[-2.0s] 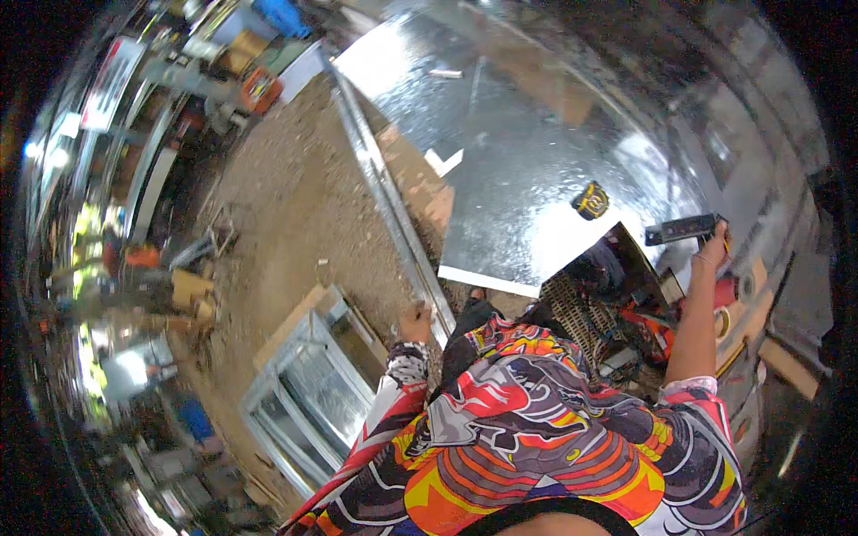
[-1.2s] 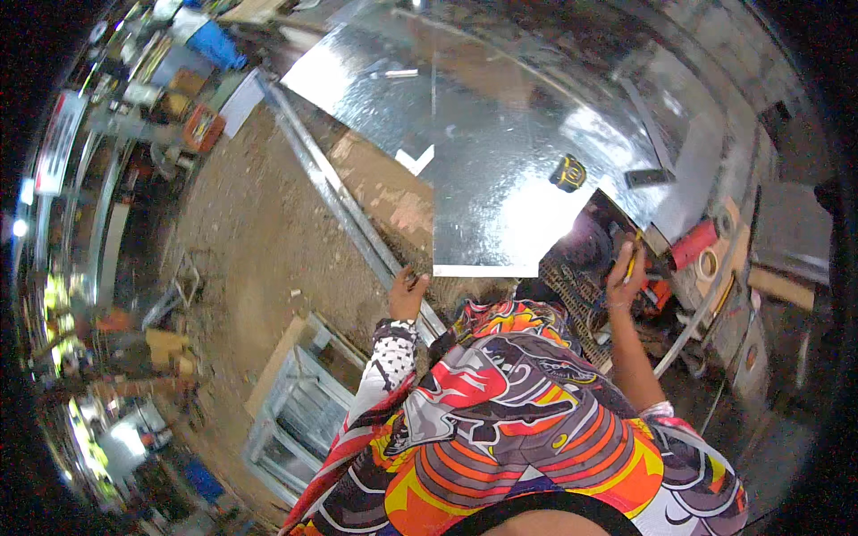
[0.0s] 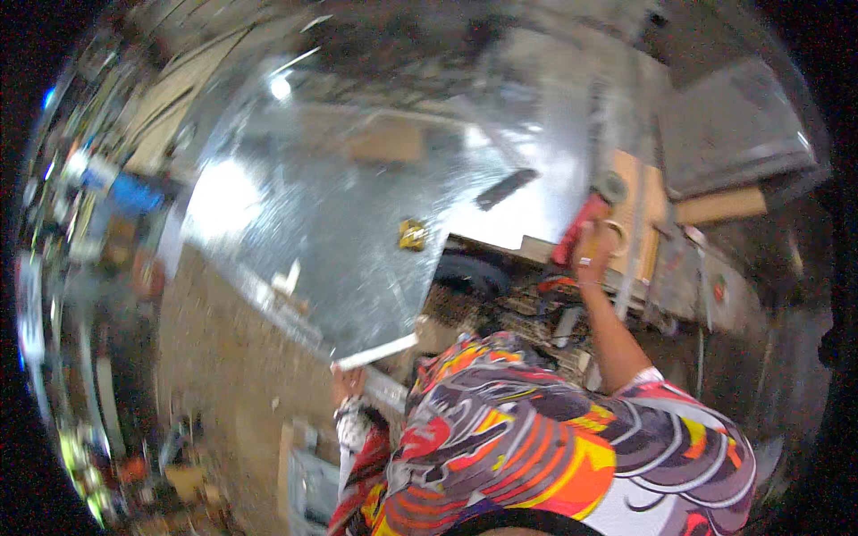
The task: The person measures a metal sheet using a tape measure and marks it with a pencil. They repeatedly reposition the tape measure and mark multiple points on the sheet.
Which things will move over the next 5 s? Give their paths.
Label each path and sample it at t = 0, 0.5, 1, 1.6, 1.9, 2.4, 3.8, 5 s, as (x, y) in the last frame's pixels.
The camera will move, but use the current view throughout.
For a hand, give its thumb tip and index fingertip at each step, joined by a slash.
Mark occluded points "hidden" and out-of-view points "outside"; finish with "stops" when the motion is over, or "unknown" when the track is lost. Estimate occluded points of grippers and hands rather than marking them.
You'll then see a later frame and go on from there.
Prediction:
yellow and black tape measure: (412, 234) (412, 234) (412, 234) (402, 220) (388, 327) (401, 358) (419, 314) (518, 272)
yellow pencil: (594, 247) (642, 255) (454, 237) (447, 205) (439, 318) (434, 348) (485, 303) (563, 266)
left hand: (334, 365)/(344, 362) (376, 394)/(375, 396) (365, 396)/(368, 397) (364, 380)/(367, 377) (418, 335)/(419, 319) (408, 357)/(413, 360) (345, 344)/(346, 336) (438, 302)/(445, 304)
right hand: (590, 224)/(595, 221) (639, 207)/(639, 187) (434, 234)/(447, 211) (427, 218)/(436, 188) (435, 339)/(414, 299) (416, 376)/(411, 348) (473, 317)/(464, 300) (557, 287)/(542, 272)

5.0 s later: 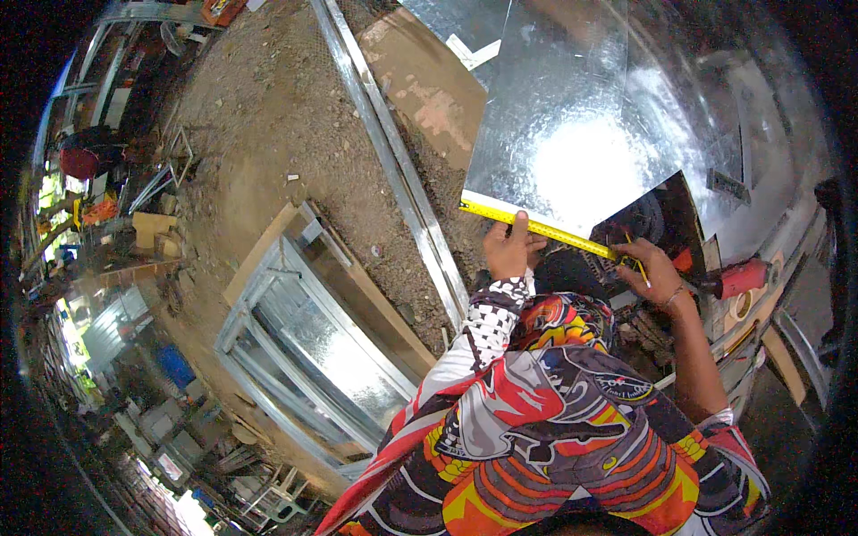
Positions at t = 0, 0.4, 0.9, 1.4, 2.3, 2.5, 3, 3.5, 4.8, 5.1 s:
yellow and black tape measure: (625, 259) (629, 276) (627, 269) (631, 273) (624, 269) (625, 269) (614, 258) (622, 257) stops
yellow pencil: (638, 261) (642, 280) (639, 275) (643, 277) (637, 272) (639, 272) (633, 264) (638, 266) (557, 223) (558, 226)
left hand: (521, 212)/(523, 215) (524, 224)/(525, 225) (511, 223)/(515, 220) (522, 226)/(524, 224) (543, 235)/(548, 231) (543, 234)/(547, 229) (542, 231)/(546, 228) (539, 229)/(544, 227) (537, 223)/(529, 222) (537, 223)/(529, 221)
right hand: (623, 273)/(619, 250) (623, 287)/(621, 265) (623, 281)/(620, 259) (626, 283)/(622, 261) (618, 280)/(615, 258) (619, 280)/(616, 258) (606, 270)/(615, 241) (618, 252)/(640, 228) (524, 219)/(521, 211) (524, 222)/(517, 210)

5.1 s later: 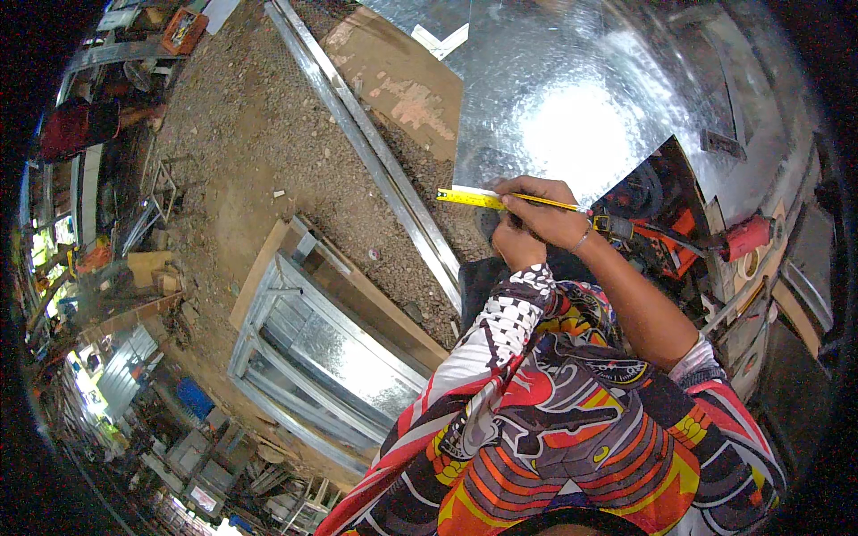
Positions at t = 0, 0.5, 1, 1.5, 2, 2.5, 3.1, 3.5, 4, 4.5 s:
yellow pencil: (544, 201) (545, 201) (550, 205) (541, 197) (533, 197) (532, 200) (532, 201) (528, 201) stops

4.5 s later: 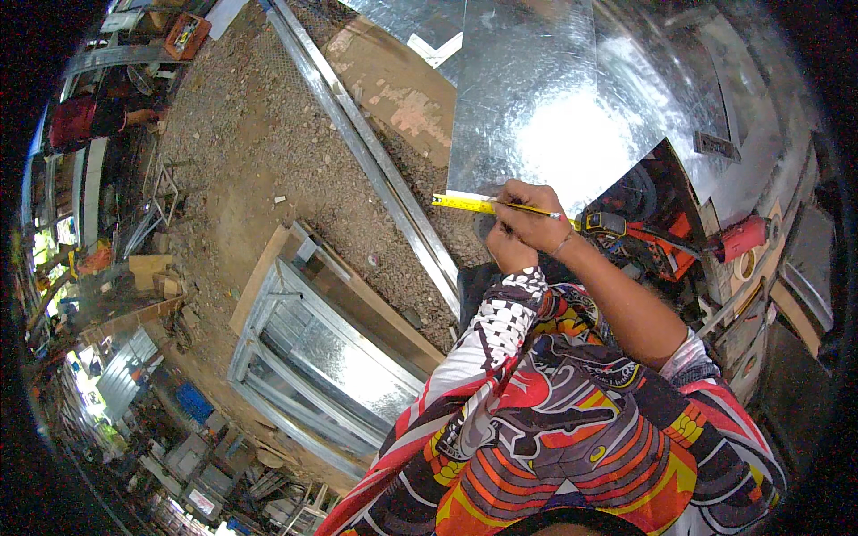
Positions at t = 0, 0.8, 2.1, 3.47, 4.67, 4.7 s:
yellow pencil: (526, 208) (555, 212) (555, 206) (554, 205) (540, 206) (540, 206)
right hand: (501, 206)/(507, 204) (521, 206)/(533, 208) (517, 202)/(530, 204) (518, 202)/(531, 203) (508, 208)/(516, 208) (507, 209)/(516, 208)

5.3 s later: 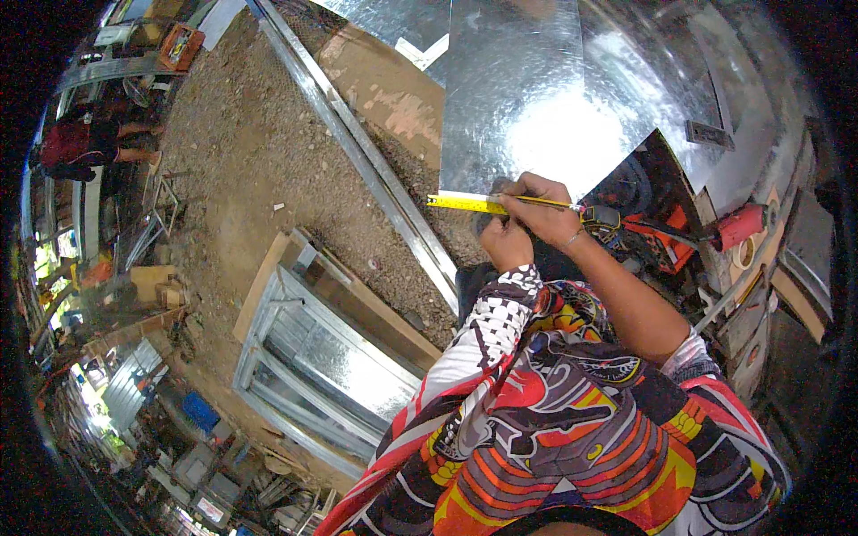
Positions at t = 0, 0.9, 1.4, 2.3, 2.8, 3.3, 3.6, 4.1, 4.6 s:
yellow and black tape measure: (602, 214) (601, 217) (598, 216) (597, 215) (595, 216) (593, 217) (593, 216) (597, 217) (581, 220)
yellow pencil: (539, 201) (541, 197) (551, 207) (535, 202) (537, 201) (530, 202) (529, 203) (561, 222) (541, 250)
right hand: (501, 200)/(510, 203) (503, 194)/(513, 199) (521, 201)/(527, 204) (503, 206)/(508, 204) (500, 201)/(508, 202) (499, 205)/(501, 202) (494, 207)/(498, 202) (526, 192)/(526, 179) (527, 224)/(522, 207)

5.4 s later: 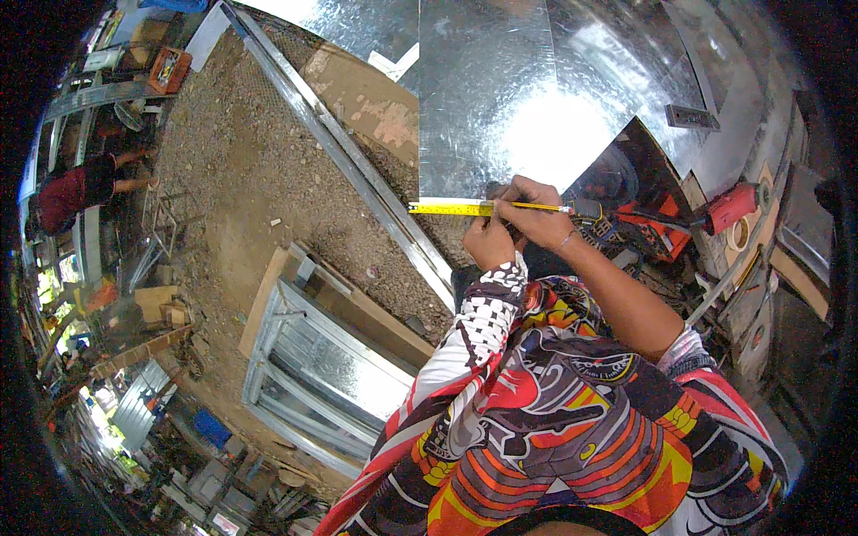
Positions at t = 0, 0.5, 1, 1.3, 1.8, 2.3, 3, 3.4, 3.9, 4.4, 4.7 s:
yellow and black tape measure: (585, 209) (584, 208) (585, 207) (584, 209) (583, 210) (585, 212) (536, 212) (536, 211) (537, 210) (583, 208) (581, 205)
yellow pencil: (534, 206) (530, 202) (536, 200) (530, 205) (527, 208) (537, 252) (542, 257) (540, 255) (540, 254) (539, 196) (535, 194)
right hand: (497, 206)/(506, 204) (494, 206)/(503, 205) (499, 199)/(509, 203) (495, 207)/(503, 203) (494, 205)/(502, 197) (521, 230)/(516, 207) (537, 227)/(523, 208) (534, 227)/(521, 207) (533, 226)/(520, 207) (511, 198)/(521, 196) (500, 202)/(506, 197)

